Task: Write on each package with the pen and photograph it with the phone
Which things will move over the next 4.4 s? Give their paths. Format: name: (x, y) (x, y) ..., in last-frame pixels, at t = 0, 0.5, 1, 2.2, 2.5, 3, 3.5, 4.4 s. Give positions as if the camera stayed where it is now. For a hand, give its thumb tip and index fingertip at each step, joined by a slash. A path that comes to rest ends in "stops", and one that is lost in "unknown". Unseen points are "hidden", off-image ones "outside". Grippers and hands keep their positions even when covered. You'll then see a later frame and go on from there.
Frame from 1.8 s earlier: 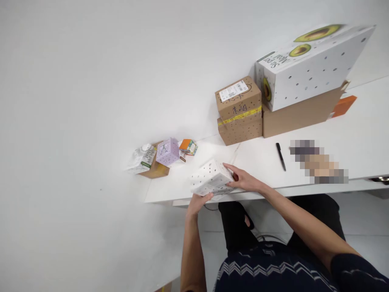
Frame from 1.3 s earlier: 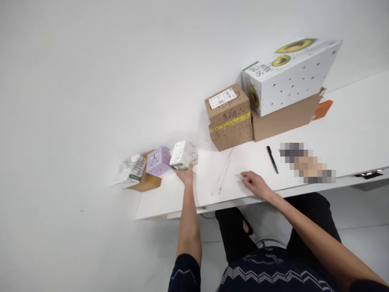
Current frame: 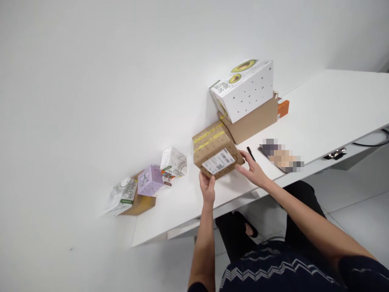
printed brown box with yellow tape and shipping label: (218, 156) (226, 170) (224, 172) (222, 177) (221, 177) (222, 173) stops
left hand: (214, 174)/(205, 165) (217, 195)/(212, 183) (206, 184)/(205, 178) (211, 179)/(205, 169) (211, 179)/(205, 169) (213, 192)/(213, 190) (208, 183)/(207, 176) (210, 193)/(212, 188)
right hand: (236, 164)/(236, 150) (248, 182)/(246, 171) (249, 181)/(242, 174) (249, 175)/(245, 174) (246, 171)/(242, 172) (236, 174)/(230, 167) (236, 175)/(234, 163) (249, 160)/(255, 156)

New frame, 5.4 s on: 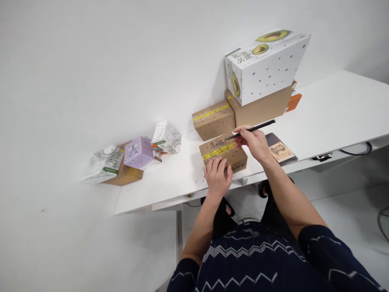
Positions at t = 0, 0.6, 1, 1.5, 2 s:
black pen: (250, 130) (239, 127) (237, 127) (233, 129) (250, 124)
left hand: (230, 168)/(228, 159) (231, 154)/(228, 146) (229, 154)/(225, 146) stops
right hand: (240, 129)/(236, 133) (227, 130)/(226, 132) (226, 131)/(227, 136) (224, 134)/(225, 138) (237, 126)/(234, 133)

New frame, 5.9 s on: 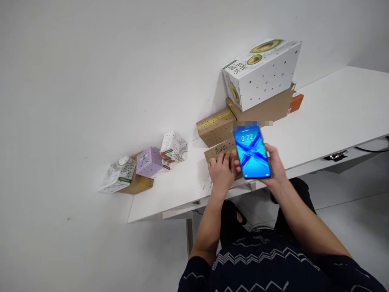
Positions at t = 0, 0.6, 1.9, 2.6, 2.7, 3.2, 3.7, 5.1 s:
printed brown box with yellow tape and shipping label: hidden (229, 160) hidden (152, 183) stops
dotted brown box with yellow tape: (216, 128) (216, 128) (216, 128) (220, 126) (220, 127) (220, 154) (228, 164) (237, 155)
black pen: hidden (251, 153) (251, 153) (251, 153) (251, 153) (252, 153) (267, 145) (275, 143)
smartphone with picture case: (252, 152) (282, 147) (286, 148) stops
right hand: (260, 144)/(240, 147) (277, 150)/(283, 141) (264, 154)/(264, 149) (266, 152)/(267, 159) (267, 152)/(267, 159) (255, 154)/(258, 155) (263, 154)/(262, 154) (266, 145)/(263, 150)

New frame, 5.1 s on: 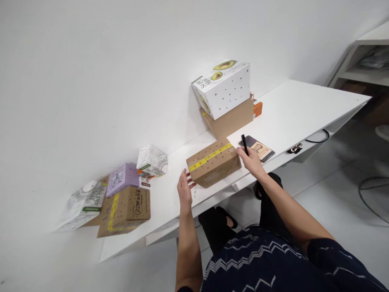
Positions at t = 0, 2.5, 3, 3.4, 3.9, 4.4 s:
dotted brown box with yellow tape: (213, 162) (212, 167) (212, 167) (212, 167) (217, 169) (217, 169)
black pen: (245, 146) (265, 158) (261, 156) (229, 139) (208, 144) (207, 143)
right hand: (237, 149)/(237, 154) (258, 157)/(255, 164) (262, 147)/(256, 154) (218, 139)/(217, 147) (207, 148)/(206, 148) (206, 148)/(208, 151)

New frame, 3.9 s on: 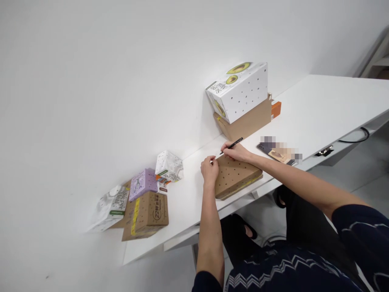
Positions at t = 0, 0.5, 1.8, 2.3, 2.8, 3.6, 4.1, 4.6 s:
dotted brown box with yellow tape: (236, 174) (236, 175) (236, 171) (237, 171) (237, 171) (243, 169) stops
black pen: (228, 149) (227, 147) (259, 135) (252, 155) (253, 158) stops
smartphone with picture case: (278, 152) (278, 152) (278, 152) (278, 152) (275, 152) (235, 174) (230, 170) (230, 171)
right hand: (225, 152)/(223, 153) (224, 152)/(225, 155) (250, 136)/(248, 139) (256, 161)/(258, 158) (270, 156)/(277, 145) (238, 164)/(225, 169) (235, 162)/(223, 166) (234, 162)/(222, 166)

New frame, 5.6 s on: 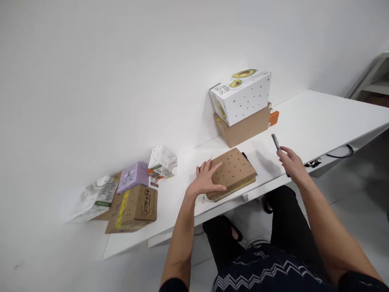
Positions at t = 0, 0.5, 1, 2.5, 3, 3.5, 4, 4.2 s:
dotted brown box with yellow tape: (231, 174) (182, 198) (160, 193) stops
large white avocado box: (241, 96) (241, 96) (241, 96) (212, 168) (216, 173) (220, 171) (219, 172) (216, 170)
smartphone with picture case: (280, 152) (268, 155) (265, 152) (271, 155) stops
left hand: (227, 187)/(222, 163) (191, 208)/(177, 194) (169, 191)/(156, 192) (193, 184)/(200, 181) (188, 181)/(195, 175) (203, 194)/(199, 186) (196, 179)/(191, 173) (206, 172)/(200, 163)
right hand: (278, 151)/(278, 148) (262, 158)/(269, 149) (259, 156)/(265, 150) (244, 163)/(238, 168) (244, 166)/(238, 163) (248, 179)/(240, 169) (243, 163)/(243, 156) (231, 167)/(230, 156)

